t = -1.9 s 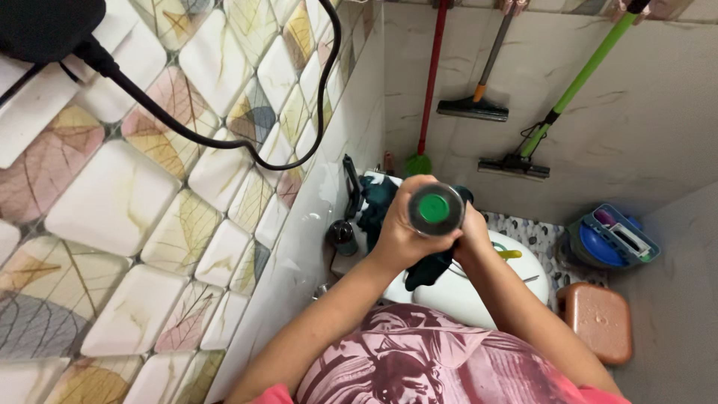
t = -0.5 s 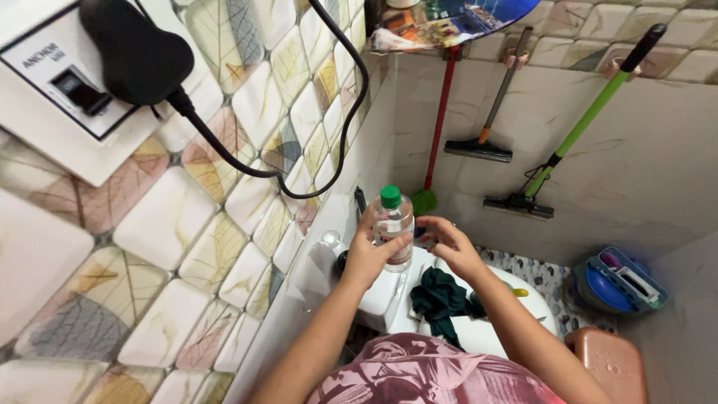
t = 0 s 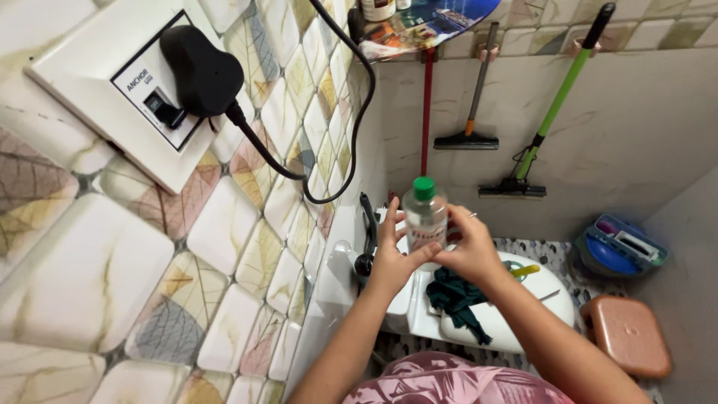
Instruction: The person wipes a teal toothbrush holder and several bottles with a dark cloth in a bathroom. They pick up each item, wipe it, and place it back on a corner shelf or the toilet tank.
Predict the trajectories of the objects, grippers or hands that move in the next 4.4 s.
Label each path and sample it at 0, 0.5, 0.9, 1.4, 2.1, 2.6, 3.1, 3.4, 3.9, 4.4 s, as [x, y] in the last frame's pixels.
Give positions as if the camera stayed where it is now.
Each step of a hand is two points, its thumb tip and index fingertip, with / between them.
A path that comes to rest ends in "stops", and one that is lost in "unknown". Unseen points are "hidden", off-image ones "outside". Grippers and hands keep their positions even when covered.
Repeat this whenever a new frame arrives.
clear bottle with green cap: [425, 222] [524, 71] outside outside outside hidden hidden hidden hidden hidden
left hand: [435, 249]/[394, 203] [419, 222]/[403, 196] [455, 133]/[432, 103] [455, 107]/[424, 85] [431, 136]/[403, 116] [413, 200]/[398, 184] [450, 276]/[442, 259] [470, 287]/[463, 272] [465, 282]/[455, 269] [446, 290]/[434, 282]
right hand: [423, 249]/[432, 205] [503, 105]/[533, 65] outside outside outside [514, 131]/[516, 124] [600, 273]/[603, 269] [628, 316]/[630, 313] [582, 307]/[582, 303] [533, 271]/[533, 268]

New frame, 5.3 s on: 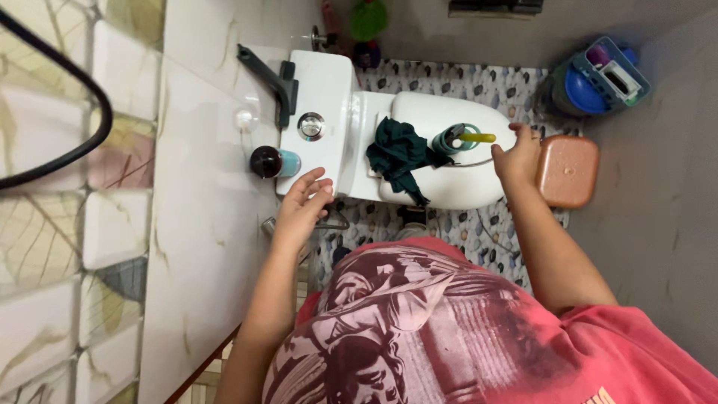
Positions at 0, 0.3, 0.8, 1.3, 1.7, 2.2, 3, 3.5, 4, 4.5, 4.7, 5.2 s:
dark green cloth: [398, 154] [398, 154] [398, 154] [398, 154] [398, 154] [398, 154] [394, 139] [387, 143] [396, 148] [484, 111] [529, 103] [451, 148]
teal toothbrush holder with toiletries: [453, 141] [453, 141] [434, 138] [420, 137] [353, 186] [318, 195] [300, 199] [299, 207] [292, 212] [291, 224] [303, 228] [295, 200]
left hand: [328, 189]/[323, 171] [338, 180]/[332, 161] [320, 186]/[309, 169] [344, 194]/[324, 169] [365, 228]/[326, 157] [334, 231]/[303, 183] [325, 228]/[298, 200] [325, 230]/[300, 207] [318, 239]/[281, 207] [312, 262]/[276, 213] [314, 260]/[290, 206] [307, 233]/[285, 180]
right hand: [492, 147]/[511, 127] [470, 167]/[481, 126] [453, 140]/[441, 119] [442, 142]/[425, 117] [394, 194]/[339, 152] [386, 147]/[391, 112] [398, 182]/[385, 160] [388, 154]/[395, 147] [414, 125]/[414, 117] [558, 101]/[575, 43] [660, 56]/[607, 4] [498, 121]/[487, 73]

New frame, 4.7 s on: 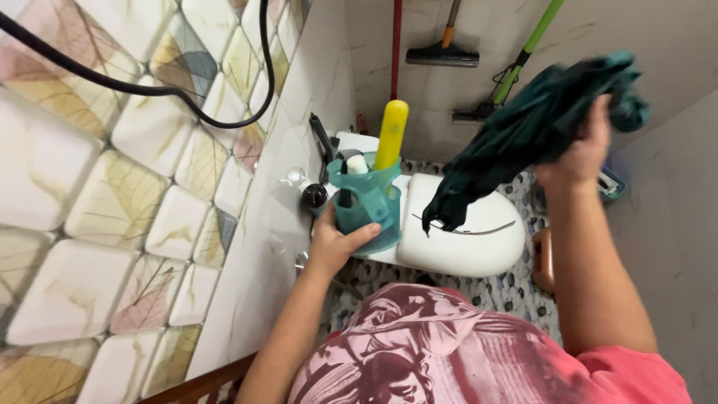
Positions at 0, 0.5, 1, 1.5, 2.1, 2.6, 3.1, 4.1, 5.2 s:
dark green cloth: [533, 126] [482, 156] [442, 132] [405, 174] [410, 168] [407, 182] [407, 178] [421, 190] [429, 149]
teal toothbrush holder with toiletries: [368, 206] [368, 181] [383, 152] [359, 142] [366, 138] [361, 139] [353, 138] [369, 146] [372, 123]
left hand: [375, 228]/[358, 192] [377, 200]/[361, 169] [386, 160]/[362, 135] [343, 142]/[341, 133] [347, 153]/[355, 136] [340, 158]/[335, 134] [345, 159]/[326, 136] [360, 164]/[335, 136] [379, 151]/[345, 125]
right hand: [605, 97]/[573, 76] [514, 136]/[505, 111] [407, 145]/[413, 113] [398, 214]/[393, 189] [392, 205]/[391, 184] [391, 215]/[389, 192] [390, 206]/[390, 190] [429, 158]/[421, 145] [393, 193]/[401, 153]

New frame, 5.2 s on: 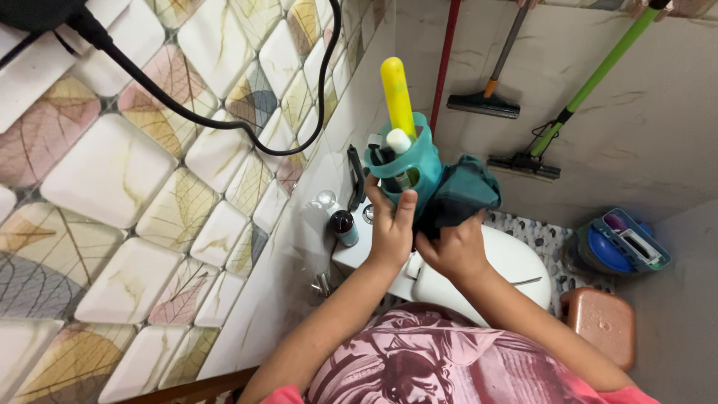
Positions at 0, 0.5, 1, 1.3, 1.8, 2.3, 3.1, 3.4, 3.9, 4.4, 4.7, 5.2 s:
dark green cloth: [458, 196] [461, 211] [440, 208] [454, 193] [468, 199] [469, 212] [468, 218] [478, 210] [468, 231] [469, 223] [478, 232] [483, 243]
teal toothbrush holder with toiletries: [407, 166] [420, 188] [399, 161] [410, 172] [423, 197] [422, 195] [425, 197] [424, 198] [414, 203] [420, 199] [421, 209] [432, 227]
left hand: [411, 192]/[383, 165] [401, 200]/[393, 167] [393, 186]/[374, 163] [392, 197]/[381, 159] [399, 204]/[400, 164] [411, 211]/[399, 167] [386, 188]/[394, 166] [432, 243]/[412, 168] [430, 232]/[392, 170] [424, 231]/[407, 170] [431, 243]/[406, 174] [427, 265]/[428, 197]
right hand: [419, 232]/[431, 196] [461, 186]/[460, 176] [417, 234]/[410, 221] [424, 227]/[441, 181] [439, 220]/[452, 175] [452, 219]/[458, 213] [439, 227]/[461, 193] [439, 252]/[459, 206] [463, 231]/[468, 223] [460, 239]/[469, 228] [464, 234]/[475, 230] [443, 253]/[449, 225]

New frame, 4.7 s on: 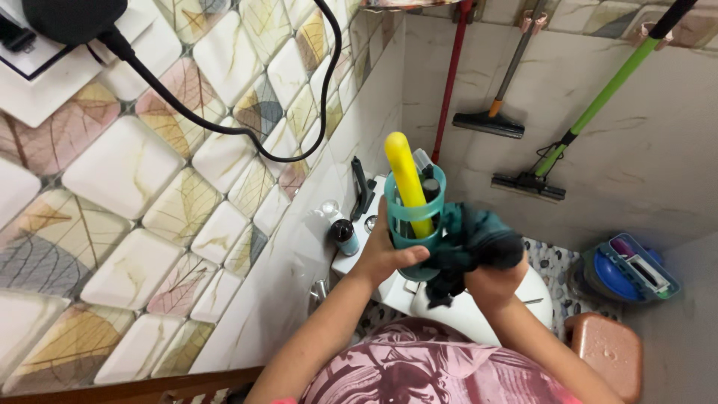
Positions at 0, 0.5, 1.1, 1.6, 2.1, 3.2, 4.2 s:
dark green cloth: [469, 247] [475, 258] [475, 218] [467, 247] [482, 240] [474, 238] [460, 257]
teal toothbrush holder with toiletries: [416, 222] [426, 240] [434, 239] [415, 227] [416, 237] [404, 229] [410, 221]
left hand: [423, 255]/[403, 187] [419, 277]/[423, 210] [431, 285]/[431, 224] [440, 275]/[434, 240] [420, 284]/[424, 232] [369, 226]/[398, 211] [412, 242]/[403, 210]
right hand: [456, 248]/[466, 245] [436, 266]/[442, 239] [436, 254]/[475, 188] [439, 239]/[455, 241] [460, 265]/[484, 225] [464, 245]/[487, 211] [445, 264]/[454, 252]

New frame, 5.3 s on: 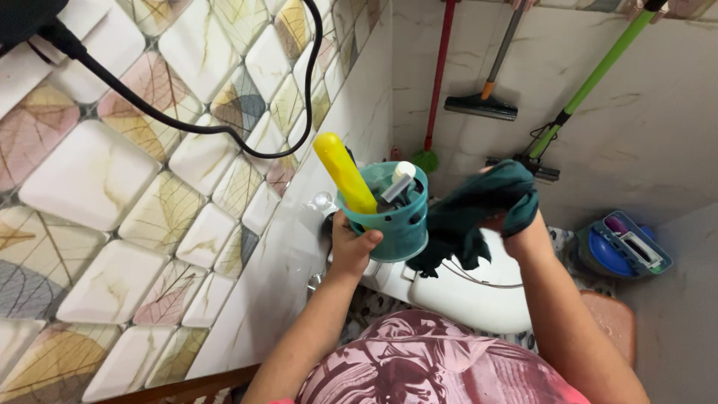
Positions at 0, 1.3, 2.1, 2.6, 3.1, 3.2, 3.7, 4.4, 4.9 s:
dark green cloth: [477, 211] [473, 209] [448, 234] [415, 224] [452, 224] [422, 273] [431, 274] [461, 231] [464, 201]
teal toothbrush holder with toiletries: [387, 214] [399, 214] [412, 203] [383, 178] [421, 189] [437, 200] [440, 205] [431, 147] [432, 138]
left hand: [378, 234]/[380, 205] [399, 246]/[384, 196] [408, 219]/[401, 206] [377, 190]/[372, 177] [437, 225]/[398, 180] [451, 241]/[406, 182] [448, 243]/[422, 190] [442, 142]/[428, 124] [459, 144]/[426, 124]
right hand: [500, 183]/[480, 172] [487, 189]/[468, 181] [435, 211]/[455, 162] [404, 261]/[388, 232] [482, 177]/[442, 168] [481, 180]/[448, 173] [456, 198]/[443, 199] [478, 206]/[492, 189] [452, 203]/[442, 204]

